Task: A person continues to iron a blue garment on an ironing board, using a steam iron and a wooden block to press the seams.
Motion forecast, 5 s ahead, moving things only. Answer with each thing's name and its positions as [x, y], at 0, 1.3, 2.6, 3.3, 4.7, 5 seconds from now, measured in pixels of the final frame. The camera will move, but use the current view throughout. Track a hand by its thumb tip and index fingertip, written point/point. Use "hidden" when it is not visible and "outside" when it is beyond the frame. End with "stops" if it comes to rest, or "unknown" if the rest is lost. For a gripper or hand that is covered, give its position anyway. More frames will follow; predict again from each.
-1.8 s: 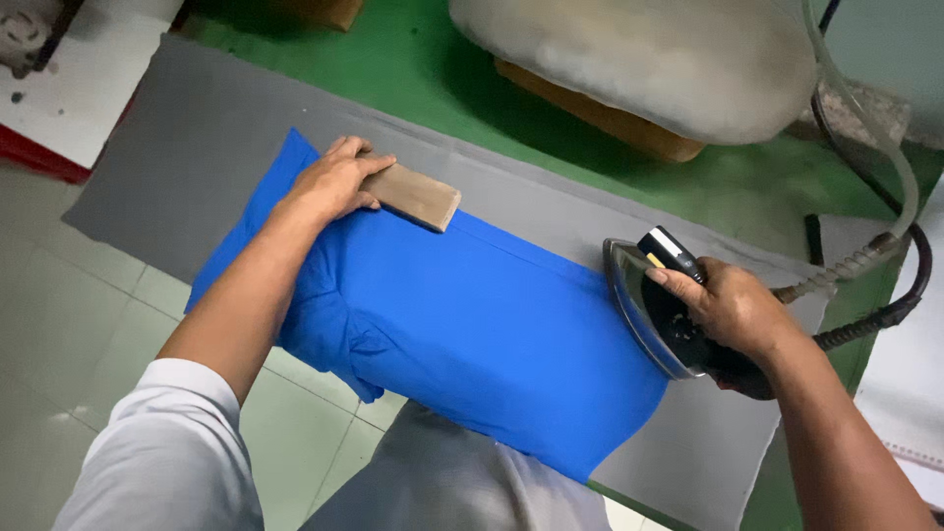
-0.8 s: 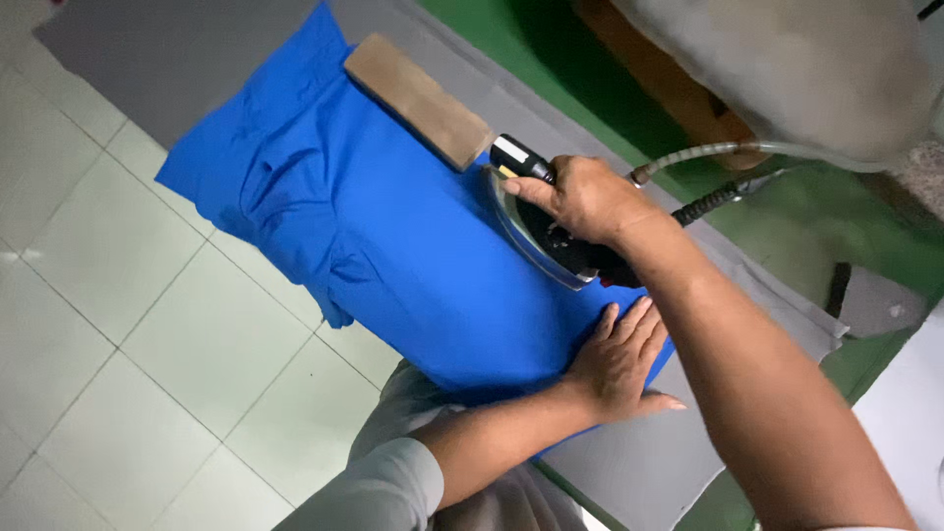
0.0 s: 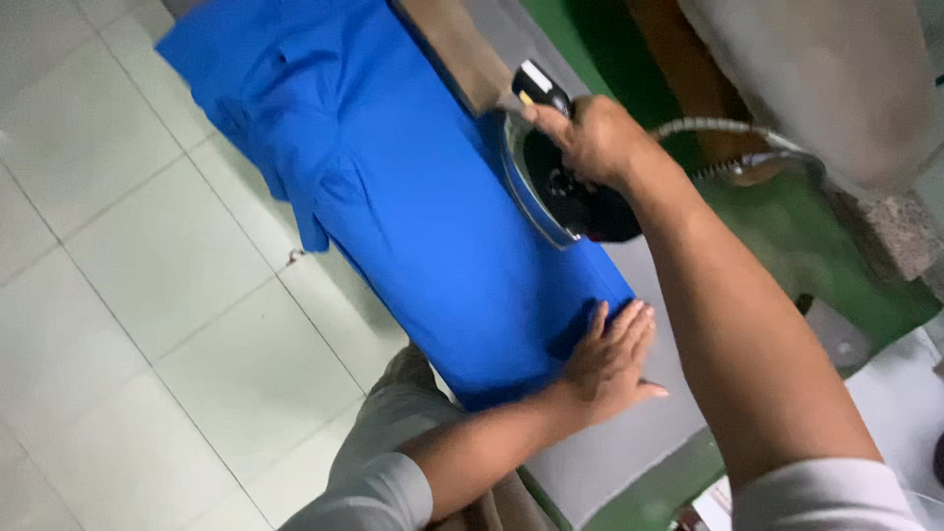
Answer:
black steam iron: [565, 180] [629, 261] [643, 281] [614, 259] [631, 258] [632, 242]
wooden block: [457, 44] [457, 44] [457, 44] [457, 44] [465, 63] [511, 128]
left hand: [667, 403]/[653, 336] [675, 419]/[658, 357] [587, 374]/[554, 308] [602, 388]/[574, 326] [438, 100]/[492, 50] [480, 165]/[535, 125]
right hand: [533, 123]/[564, 162] [601, 199]/[625, 236] [621, 226]/[643, 262] [586, 212]/[616, 238] [619, 219]/[634, 255] [615, 207]/[631, 248]

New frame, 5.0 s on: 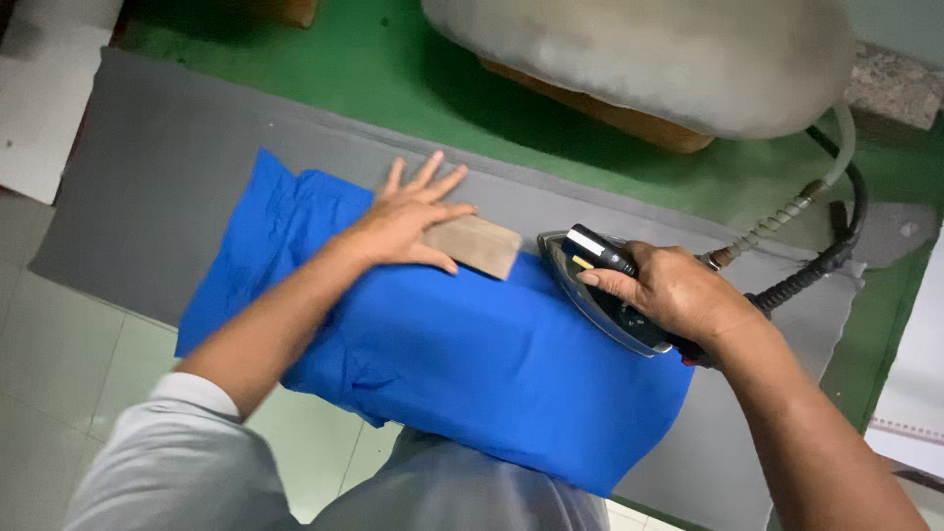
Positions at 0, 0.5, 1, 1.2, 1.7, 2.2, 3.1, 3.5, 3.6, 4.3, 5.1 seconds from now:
black steam iron: [619, 295] [695, 312] [760, 354] [775, 371] [782, 451] [609, 400] [613, 403] [622, 400] [648, 417] [556, 297] [564, 293]
wooden block: [457, 236] [534, 265] [594, 285] [613, 290] [641, 300] [676, 300] [676, 300] [650, 271] [542, 228] [421, 225] [419, 228]
left hand: [453, 281]/[475, 216] [529, 313]/[552, 247] [589, 333]/[612, 268] [604, 340]/[632, 275] [636, 349]/[664, 284] [649, 244]/[652, 200] [515, 266]/[506, 232] [618, 304]/[654, 252] [525, 269]/[545, 213] [408, 258]/[419, 197] [428, 265]/[417, 209]
right hand: [584, 281]/[623, 292] [665, 302]/[705, 312] [738, 321]/[767, 352] [758, 341]/[784, 370] [796, 421]/[805, 462] [552, 405]/[594, 414] [569, 406]/[612, 418] [579, 406]/[628, 406] [614, 418]/[657, 426] [511, 270]/[556, 279] [515, 272]/[562, 276]

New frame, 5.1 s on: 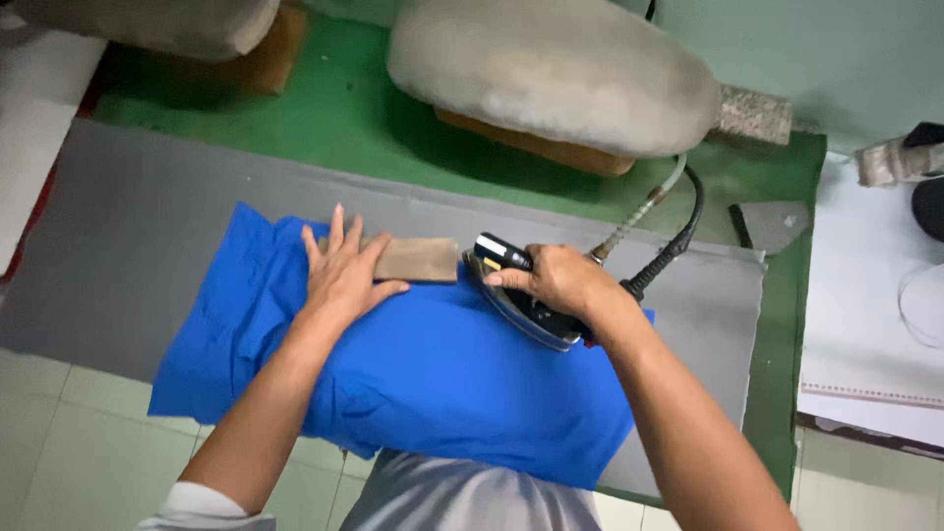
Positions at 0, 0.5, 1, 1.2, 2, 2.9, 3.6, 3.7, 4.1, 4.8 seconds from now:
black steam iron: [534, 298] [538, 300] [591, 315] [616, 321] [701, 358] [739, 370] [575, 332] [547, 328] [534, 305] [625, 336]
wooden block: [395, 258] [396, 256] [450, 268] [466, 269] [550, 290] [587, 298] [443, 265] [414, 259] [411, 251] [490, 265]
left hand: [405, 293]/[391, 243] [412, 289]/[407, 233] [464, 308]/[467, 251] [479, 312]/[484, 255] [561, 334]/[563, 274] [597, 340]/[601, 283] [441, 305]/[451, 250] [411, 300]/[420, 244] [417, 293]/[426, 233] [503, 310]/[517, 248]
right hand: [489, 282]/[530, 285] [490, 290]/[526, 275] [580, 321]/[591, 300] [615, 333]/[620, 308] [693, 355]/[696, 356] [712, 360]/[718, 370] [533, 301]/[562, 313] [498, 297]/[525, 309] [494, 260]/[520, 275] [595, 303]/[622, 312]

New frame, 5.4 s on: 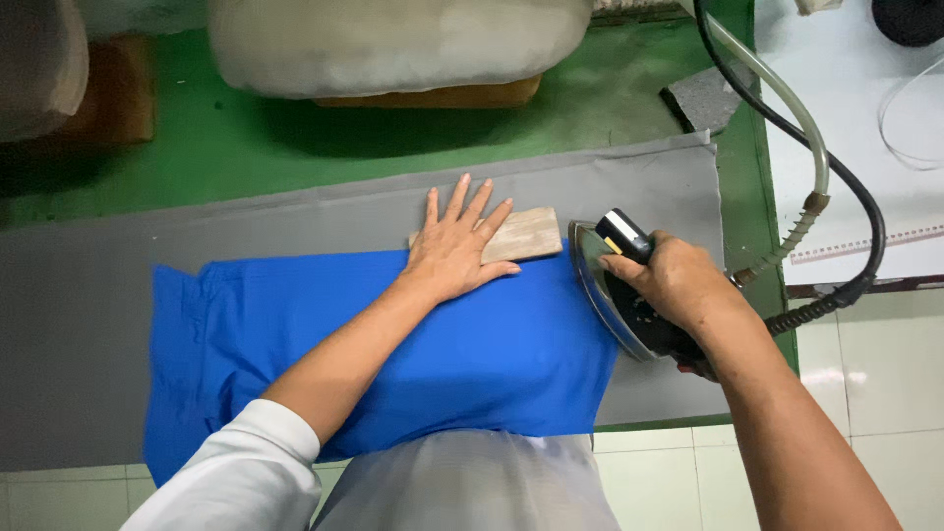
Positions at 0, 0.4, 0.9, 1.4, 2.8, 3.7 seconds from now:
black steam iron: [642, 292] [663, 304] [700, 324] [724, 168] [695, 170] [695, 170]
wooden block: [488, 240] [517, 239] [548, 233] [555, 235] [518, 228] [461, 243]
left hand: [519, 279]/[510, 210] [547, 277]/[539, 208] [581, 272]/[571, 203] [590, 269]/[580, 203] [346, 287]/[307, 260] [338, 287]/[304, 261]
right hand: [609, 268]/[641, 269] [626, 284]/[662, 287] [671, 289]/[701, 308] [739, 104]/[750, 144] [522, 258]/[498, 230] [463, 270]/[439, 247]

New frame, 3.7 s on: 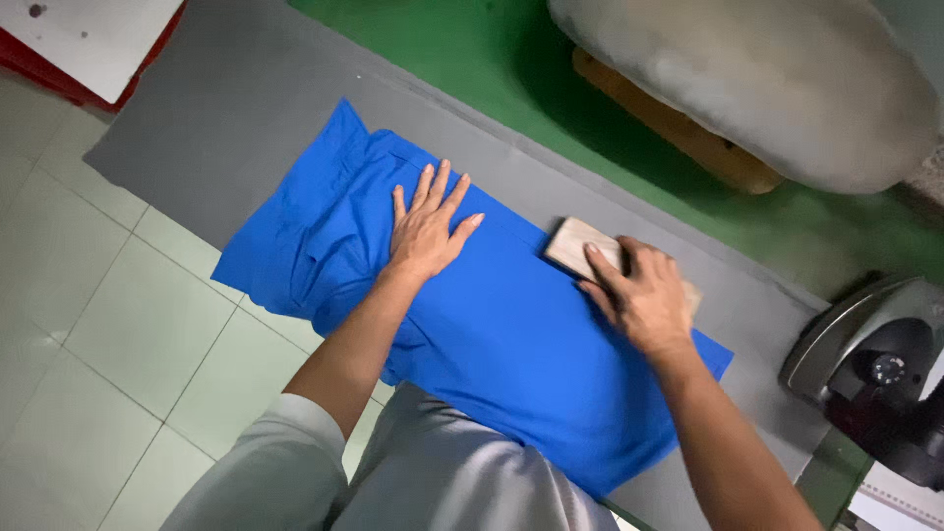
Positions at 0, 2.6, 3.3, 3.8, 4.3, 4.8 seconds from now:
black steam iron: [878, 366] [878, 366] [886, 351] [633, 349] [582, 211] [583, 254]
wooden block: [619, 270] [695, 243] stops
blue garment: [465, 310] [388, 175] [373, 183] stops
left hand: [479, 225]/[465, 183] [448, 71]/[443, 22] [572, 416]/[576, 347] [530, 238]/[527, 196] [534, 337]/[528, 295] [583, 457]/[580, 378]
right hand: [591, 290]/[592, 257] [565, 366]/[602, 394] outside/[941, 332] [651, 302]/[660, 332] [563, 153]/[595, 172] [557, 203]/[597, 213]

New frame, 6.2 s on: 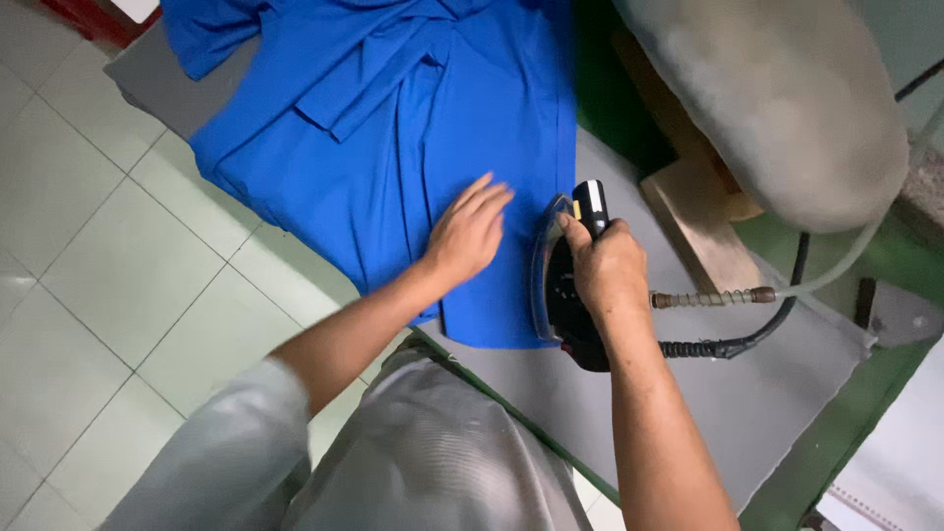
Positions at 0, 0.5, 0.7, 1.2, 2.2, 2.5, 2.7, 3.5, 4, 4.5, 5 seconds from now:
black steam iron: [581, 280] [583, 265] [581, 247] [582, 241] [588, 274] [590, 274] [590, 272] [593, 246] [635, 307] [573, 231] [546, 187]
large gray padded pressing board with wooden base: [767, 96] [767, 96] [767, 96] [767, 96] [767, 96] [762, 60] [692, 35] [724, 16] stops
left hand: [507, 223]/[519, 201] [582, 140]/[581, 114] [583, 131]/[582, 109] [586, 134]/[579, 102] [649, 113]/[615, 79] [732, 19]/[722, 26] outside [560, 150]/[561, 117] [582, 120]/[574, 115] [510, 207]/[508, 163] [557, 376]/[571, 329]
right hand: [564, 222]/[597, 248] [570, 211]/[603, 241] [569, 190]/[601, 221] [567, 177]/[600, 213] [568, 220]/[601, 249] [567, 224]/[598, 250] [566, 221]/[598, 247] [566, 202]/[598, 220] [604, 274]/[636, 292] [550, 183]/[583, 210] [522, 131]/[553, 157]

